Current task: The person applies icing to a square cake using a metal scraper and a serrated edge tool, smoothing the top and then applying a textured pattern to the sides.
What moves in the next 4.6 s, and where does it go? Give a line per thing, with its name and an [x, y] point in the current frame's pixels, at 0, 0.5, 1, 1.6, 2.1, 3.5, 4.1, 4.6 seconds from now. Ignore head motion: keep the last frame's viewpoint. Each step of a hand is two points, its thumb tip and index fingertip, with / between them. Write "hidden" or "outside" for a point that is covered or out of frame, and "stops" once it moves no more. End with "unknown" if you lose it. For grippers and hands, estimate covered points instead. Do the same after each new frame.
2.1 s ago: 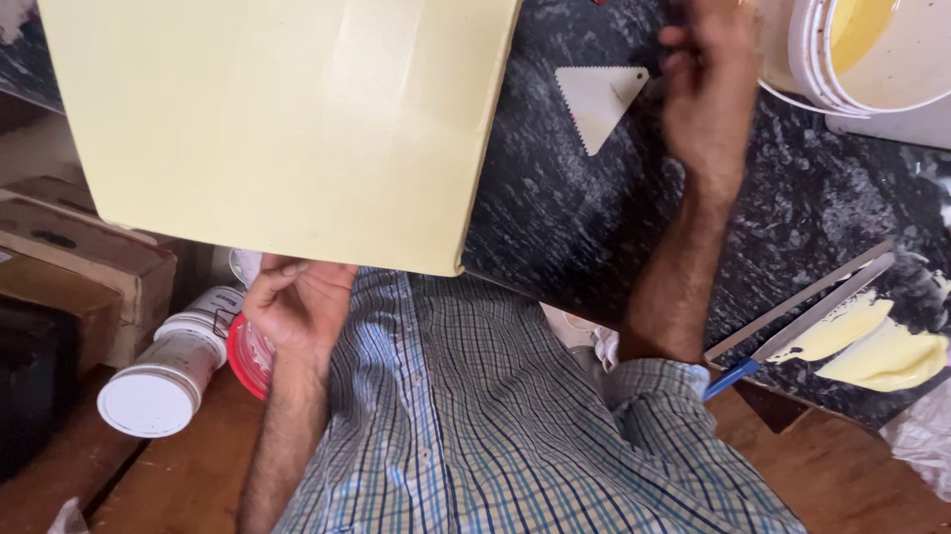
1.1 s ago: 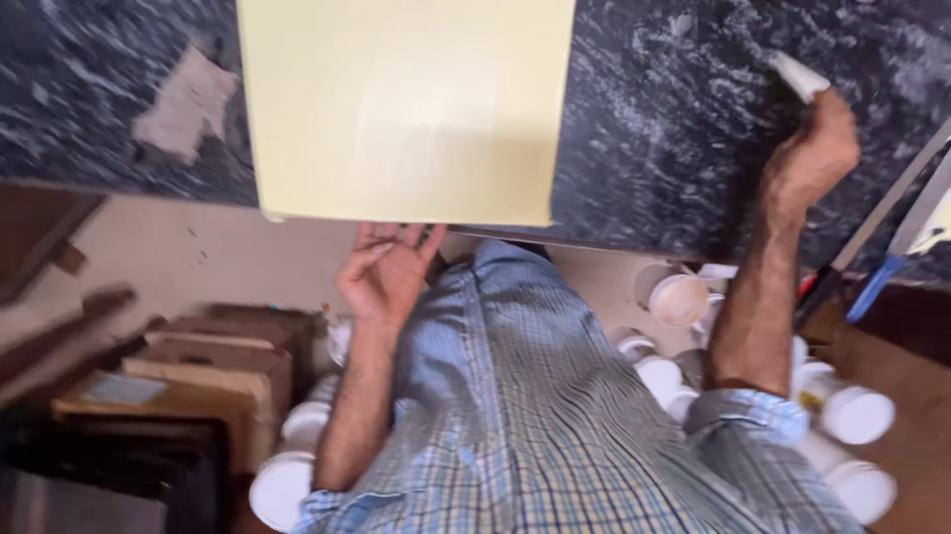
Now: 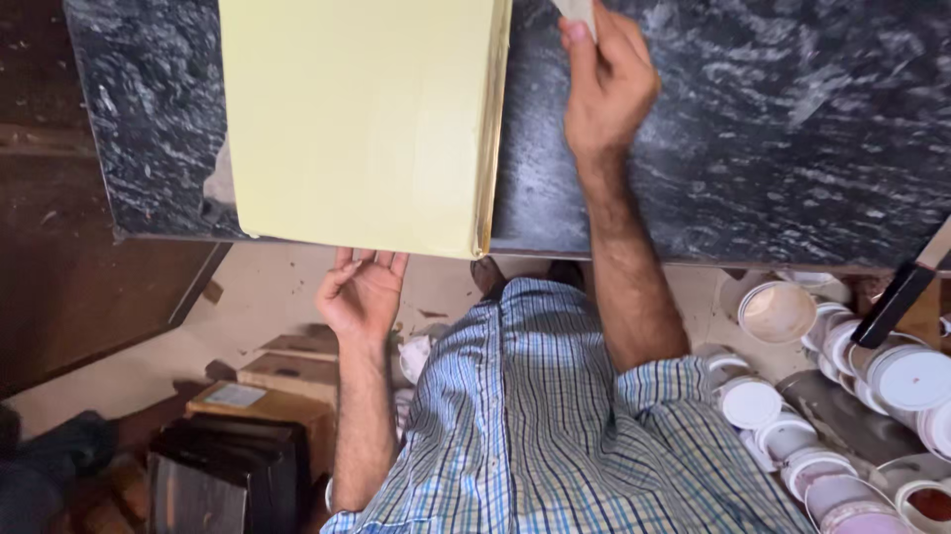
square yellow iced cake on gold board: [361, 96] [350, 127] [346, 177] [358, 171] [350, 157] [381, 127] [354, 136] [346, 156]
white triangular serrated scraper: [576, 12] [524, 126] [480, 219] [547, 169] hidden [689, 164] [568, 67] [489, 130]
left hand: [351, 267]/[351, 220] [350, 270]/[351, 224] [352, 261]/[351, 215] [412, 275]/[408, 221] [356, 267]/[350, 210] [399, 255]/[409, 222] [368, 267]/[362, 223] [379, 272]/[373, 210]
right hand: [579, 27]/[581, 0] [518, 80]/[522, 70] [506, 259]/[505, 234] [567, 196]/[567, 172] [551, 70]/[561, 88] [696, 199]/[697, 185] [563, 69]/[566, 43] [506, 177]/[508, 148]

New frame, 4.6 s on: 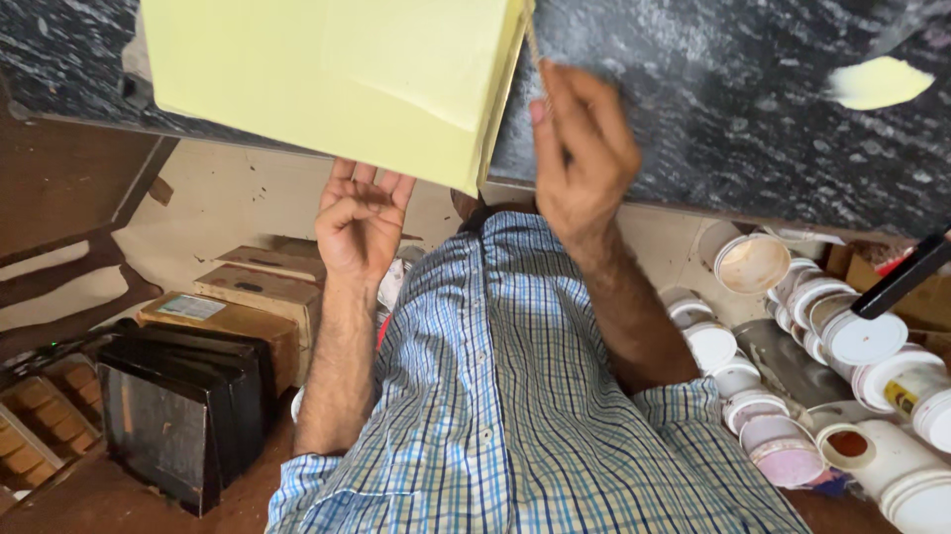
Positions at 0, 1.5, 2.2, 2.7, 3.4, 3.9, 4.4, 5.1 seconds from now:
square yellow iced cake on gold board: [330, 52] [320, 44] [309, 31] [322, 16] [312, 59] [331, 86] [320, 53] [313, 44]
white triangular serrated scraper: [530, 33] hidden [825, 74] outside [510, 41] [513, 155] [524, 158] [538, 162]
left hand: [371, 207]/[364, 128] [358, 192]/[352, 116] [370, 191]/[359, 121] [332, 181]/[317, 131] [317, 179]/[303, 115] [341, 191]/[329, 127] [346, 201]/[343, 149] [389, 199]/[377, 151]
right hand: [542, 101]/[551, 61] [558, 18]/outside [803, 126]/[819, 103] [647, 1]/outside [529, 80]/[534, 49] [549, 206]/[550, 178] [638, 7]/[645, 5] [611, 189]/[609, 169]

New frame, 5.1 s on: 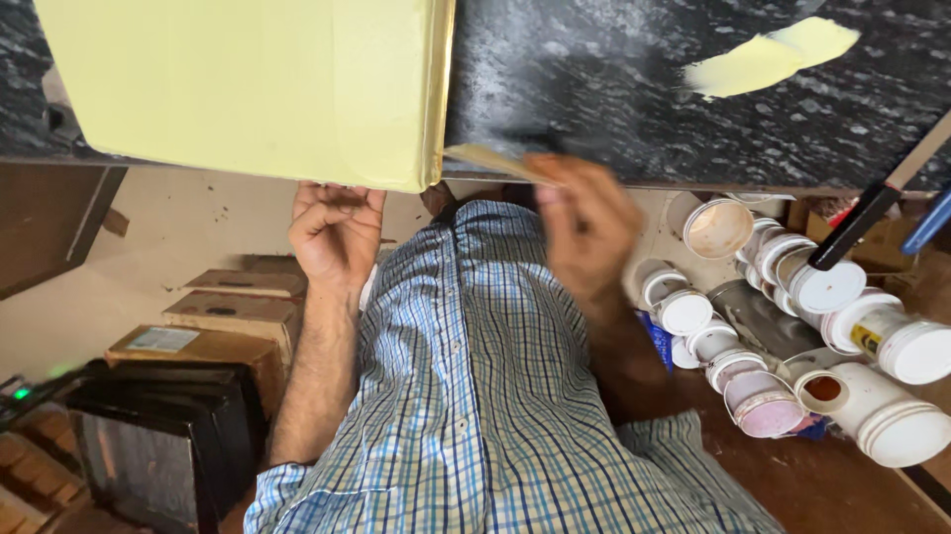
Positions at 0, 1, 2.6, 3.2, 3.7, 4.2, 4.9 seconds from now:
square yellow iced cake on gold board: [250, 56] outside [303, 20] [287, 22] [295, 38] [285, 62] [279, 86]
white triangular serrated scraper: [490, 160] [623, 0] outside hidden hidden hidden hidden
flat metal scraper: hidden hidden outside outside [532, 12] [522, 49] [514, 94]
left hand: [346, 208]/[329, 161] [444, 170]/[435, 142] [381, 229]/[362, 177] [372, 222]/[359, 169] [381, 217]/[371, 166] [375, 222]/[362, 168] [376, 217]/[362, 150]
right hand: [563, 181]/[558, 162] [673, 27]/[665, 8] outside unknown

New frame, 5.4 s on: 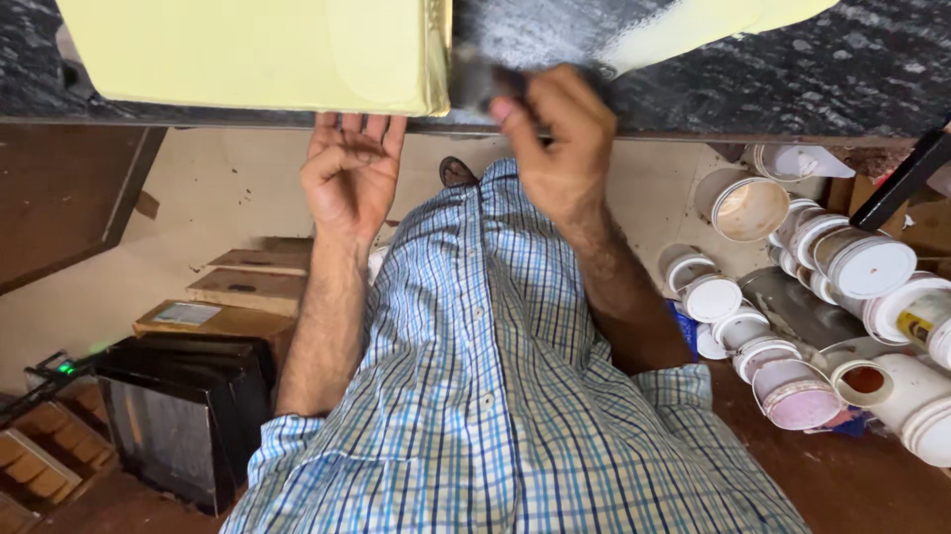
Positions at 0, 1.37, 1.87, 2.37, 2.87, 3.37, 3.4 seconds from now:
square yellow iced cake on gold board: [253, 30] outside outside outside outside outside outside
flat metal scraper: [481, 80] hidden hidden outside outside outside outside
left hand: [360, 154]/[344, 75] [212, 129]/[298, 62] [221, 125]/[306, 65] stops

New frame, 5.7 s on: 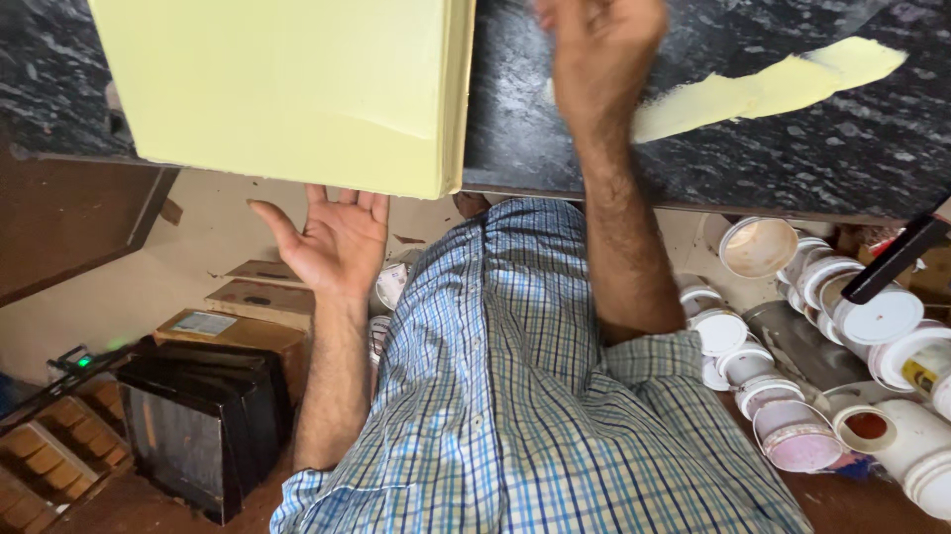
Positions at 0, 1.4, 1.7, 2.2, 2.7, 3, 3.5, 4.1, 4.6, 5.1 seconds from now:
square yellow iced cake on gold board: [282, 59] [284, 74] [292, 78] [287, 82] [285, 16] outside [283, 12] [274, 29] [287, 41] [282, 54]
flat metal scraper: hidden [532, 75] [522, 104] [490, 170] outside outside outside outside outside [519, 19]
left hand: [249, 212]/[311, 145] [259, 201]/[326, 135] [268, 199]/[336, 135] [259, 207]/[329, 140] [199, 227]/[262, 147] [234, 222]/[304, 148] [221, 213]/[294, 142] [219, 209]/[293, 139] [229, 204]/[302, 137] [227, 208]/[296, 139]
right hand: outside [534, 116]/[547, 125] [547, 137]/[559, 152] [518, 198]/[525, 177] outside outside unknown

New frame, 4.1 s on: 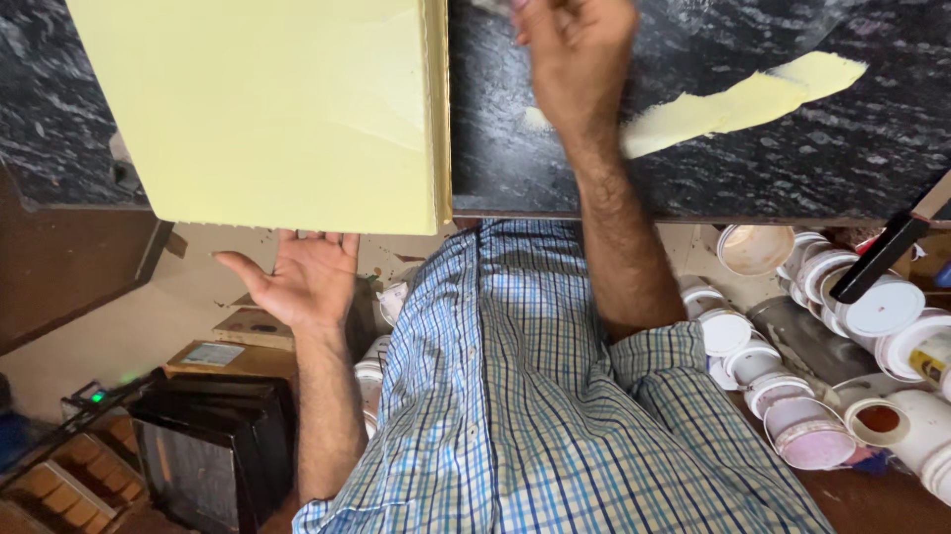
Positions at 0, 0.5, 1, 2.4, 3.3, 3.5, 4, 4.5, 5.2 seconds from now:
square yellow iced cake on gold board: [267, 82] [280, 91] [275, 102] [292, 125] [281, 103] [265, 92] [265, 60] stops
flat metal scraper: [498, 6] [504, 37] [500, 66] [503, 159] [578, 134] [581, 9] outside stops
long knife with black handle: [912, 221] [912, 221] [912, 221] [912, 221] [912, 221] [912, 221] [921, 132] [833, 139] outside
left hand: [219, 257]/[288, 184] [229, 252]/[297, 181] [227, 254]/[292, 183] [230, 242]/[299, 173] [362, 214]/[399, 197] [412, 216]/[419, 213] [457, 226]/[413, 183] [455, 215]/[413, 163] [418, 168]/[355, 152]
right hand: outside [522, 52]/[535, 73] [509, 103]/[532, 125] [529, 193]/[550, 204] [588, 144]/[594, 130] [626, 45]/[614, 12] [842, 198]/[923, 162] [776, 234]/[799, 188] outside

